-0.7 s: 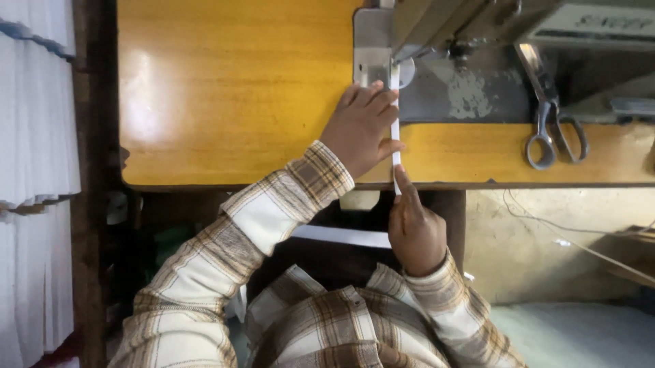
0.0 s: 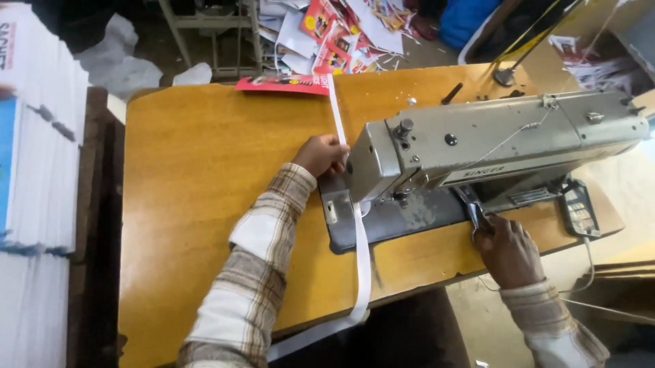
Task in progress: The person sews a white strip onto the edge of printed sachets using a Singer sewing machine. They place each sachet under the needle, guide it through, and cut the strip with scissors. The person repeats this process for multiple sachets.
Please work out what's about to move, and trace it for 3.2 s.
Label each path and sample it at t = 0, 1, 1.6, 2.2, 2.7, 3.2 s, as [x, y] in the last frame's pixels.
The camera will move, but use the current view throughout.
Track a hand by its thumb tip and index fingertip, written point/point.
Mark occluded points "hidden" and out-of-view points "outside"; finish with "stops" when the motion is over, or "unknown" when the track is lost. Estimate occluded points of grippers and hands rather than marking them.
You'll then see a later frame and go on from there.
metal scissors: [474, 212] [473, 229] [445, 227] [435, 208] [412, 177] [394, 155]
long white strip: [361, 240] [361, 244] [362, 240] [375, 238] stops
left hand: [347, 147]/[346, 152] [356, 164]/[347, 167] [357, 169]/[346, 172] [367, 169]/[357, 162] [365, 161]/[356, 160] [365, 152]/[361, 150]
right hand: [481, 235]/[487, 219] [465, 248]/[473, 255] [446, 259]/[470, 251] [451, 218]/[444, 199] unknown

